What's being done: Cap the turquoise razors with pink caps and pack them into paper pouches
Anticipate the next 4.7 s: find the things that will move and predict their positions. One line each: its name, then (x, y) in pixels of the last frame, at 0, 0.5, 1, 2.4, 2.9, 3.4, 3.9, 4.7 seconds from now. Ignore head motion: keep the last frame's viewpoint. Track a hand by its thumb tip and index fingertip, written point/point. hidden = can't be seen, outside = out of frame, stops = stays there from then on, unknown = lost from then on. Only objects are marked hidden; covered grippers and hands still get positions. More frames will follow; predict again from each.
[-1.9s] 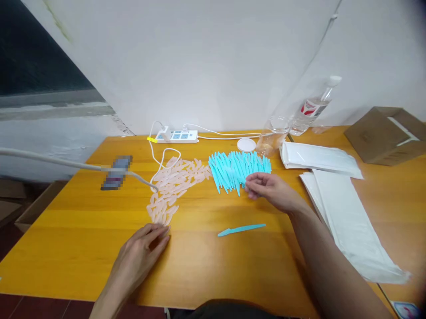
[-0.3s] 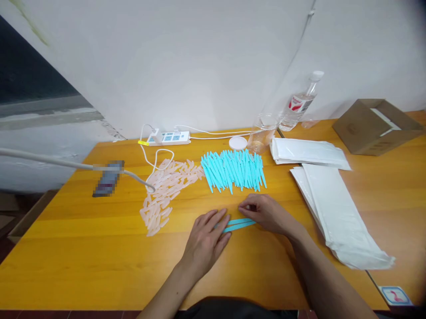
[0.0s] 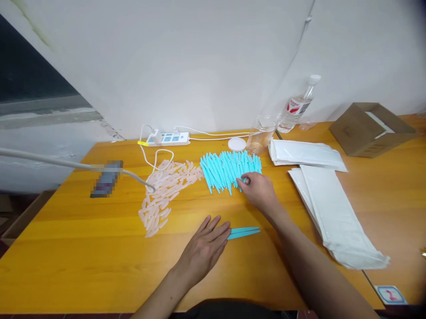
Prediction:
turquoise razor: (238, 235) (238, 235) (238, 235) (238, 235) (237, 240) (235, 244) stops
turquoise razor: (238, 229) (238, 229) (238, 229) (238, 229) (238, 235) (234, 239) stops
turquoise razor: hidden hidden (234, 167) (234, 225) (238, 231) (233, 234) stops
turquoise razor: hidden hidden hidden hidden hidden (248, 173) (225, 215) (223, 212)
pink razor cap: hidden (165, 213) (165, 214) hidden hidden (214, 235) stops
left hand: (224, 243)/(236, 231) (160, 226)/(162, 216) (164, 223)/(166, 221) (223, 236)/(226, 218) (227, 249)/(236, 229) (162, 221)/(164, 209) (169, 215)/(171, 214) (196, 215)/(196, 216)
right hand: (238, 178)/(241, 180) (236, 170)/(238, 172) (234, 169)/(236, 172) (235, 208)/(240, 216) (244, 172)/(249, 172) (246, 175)/(249, 176) (226, 218)/(230, 223) (225, 212)/(228, 222)

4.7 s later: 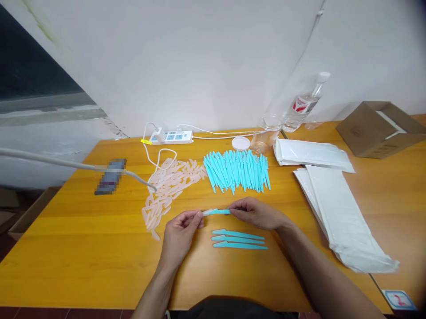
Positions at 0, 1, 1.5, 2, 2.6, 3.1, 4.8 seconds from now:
turquoise razor: (227, 212) (236, 226) (242, 231) (238, 231) stops
turquoise razor: hidden hidden hidden hidden (232, 210) (234, 211) (233, 222)
pink razor cap: (206, 214) (220, 225) (220, 229) stops
pink razor cap: (155, 235) (155, 235) (155, 235) (157, 235) (159, 235) (198, 211) (221, 221)
left hand: (200, 214)/(200, 215) (217, 226)/(219, 222) (236, 254)/(247, 235) (181, 224)/(181, 204) (156, 239)/(161, 234) (200, 210)/(200, 205) (218, 220)/(223, 225)
right hand: (229, 211)/(231, 222) (240, 224)/(241, 232) (258, 176)/(264, 174) unknown

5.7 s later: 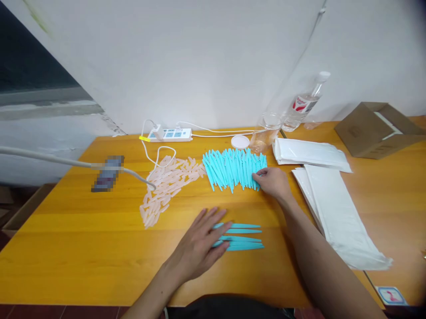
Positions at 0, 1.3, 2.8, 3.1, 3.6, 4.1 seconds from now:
turquoise razor: (255, 175) (228, 209) (234, 209) (234, 220) (239, 220) (235, 226)
pink razor cap: hidden (198, 210) (218, 208) (219, 219) (218, 222) (216, 226)
left hand: (222, 243)/(232, 224) (194, 210)/(194, 213) (215, 208)/(214, 210) (215, 219)/(221, 219) (232, 242)/(241, 227) (198, 222)/(203, 206)
right hand: (254, 174)/(256, 176) (232, 207)/(235, 211) (237, 208)/(239, 212) (239, 215)/(242, 220) (258, 177)/(261, 177) (261, 175)/(263, 178)

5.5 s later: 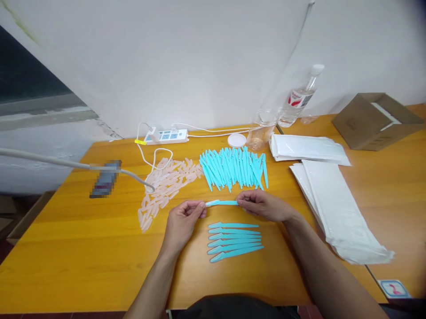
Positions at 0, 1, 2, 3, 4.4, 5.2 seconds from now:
turquoise razor: (230, 203) (232, 218) (232, 222) stops
turquoise razor: hidden hidden hidden (246, 183) (225, 203) (225, 203)
pink razor cap: (209, 204) (214, 218) hidden (213, 222) stops
pink razor cap: hidden hidden hidden (145, 223) (161, 223) (205, 206)
left hand: (206, 203)/(205, 205) (214, 226)/(217, 216) (221, 235)/(230, 227) (143, 229)/(142, 225) (162, 228)/(164, 225) (201, 209)/(204, 204)
right hand: (237, 203)/(243, 211) (240, 205)/(251, 209) (263, 175)/(267, 177) (251, 185)/(240, 179) (228, 204)/(228, 210) (228, 204)/(225, 208)

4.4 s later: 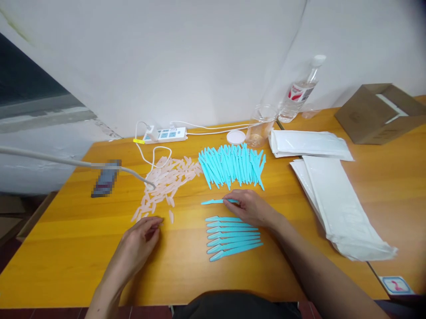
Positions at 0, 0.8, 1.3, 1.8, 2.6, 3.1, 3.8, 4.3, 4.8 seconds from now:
turquoise razor: (224, 201) (223, 202) (228, 215) stops
turquoise razor: hidden hidden hidden hidden (259, 177) (251, 171) (226, 192) (224, 196) (224, 200)
pink razor cap: (160, 222) (204, 204) (211, 214) stops
pink razor cap: (171, 216) (171, 216) (171, 216) (171, 216) (172, 217) (175, 215) (197, 193) (200, 197) (208, 202)
left hand: (162, 227)/(164, 223) (199, 207)/(203, 202) (214, 213)/(219, 212) (209, 222)/(214, 212) (174, 218)/(172, 221) (177, 217)/(178, 215) (196, 194)/(199, 191) (197, 197)/(200, 195) (209, 203)/(212, 200)
right hand: (227, 202)/(227, 208) (227, 202)/(224, 206) (231, 211)/(235, 218) (232, 213)/(229, 208) (258, 173)/(266, 175) (253, 177)/(255, 178) (230, 195)/(230, 200) (228, 195)/(230, 206) (227, 197)/(232, 209)

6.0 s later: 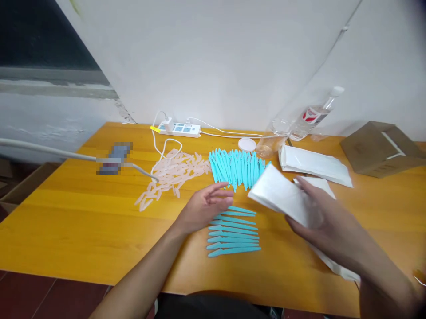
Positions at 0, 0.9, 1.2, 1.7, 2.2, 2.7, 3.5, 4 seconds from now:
turquoise razor: (233, 214) (233, 214) (233, 214) (233, 214) (233, 214) (233, 214) (223, 213) (204, 204)
turquoise razor: (235, 209) (235, 209) (235, 209) (235, 209) (235, 209) (227, 204) hidden hidden
pink razor cap: (216, 212) (216, 212) (216, 212) (216, 212) (216, 212) (216, 212) (198, 210) (185, 208)
white paper pouch: (303, 208) (285, 201) (328, 209) (268, 195) (265, 195) (267, 200) (269, 205) (269, 205)
left hand: (231, 201)/(228, 185) (276, 210)/(269, 203) (278, 205)/(275, 190) (250, 194)/(250, 187) (239, 194)/(250, 190) (213, 205)/(212, 208) (218, 212)/(219, 211) (184, 210)/(183, 211)

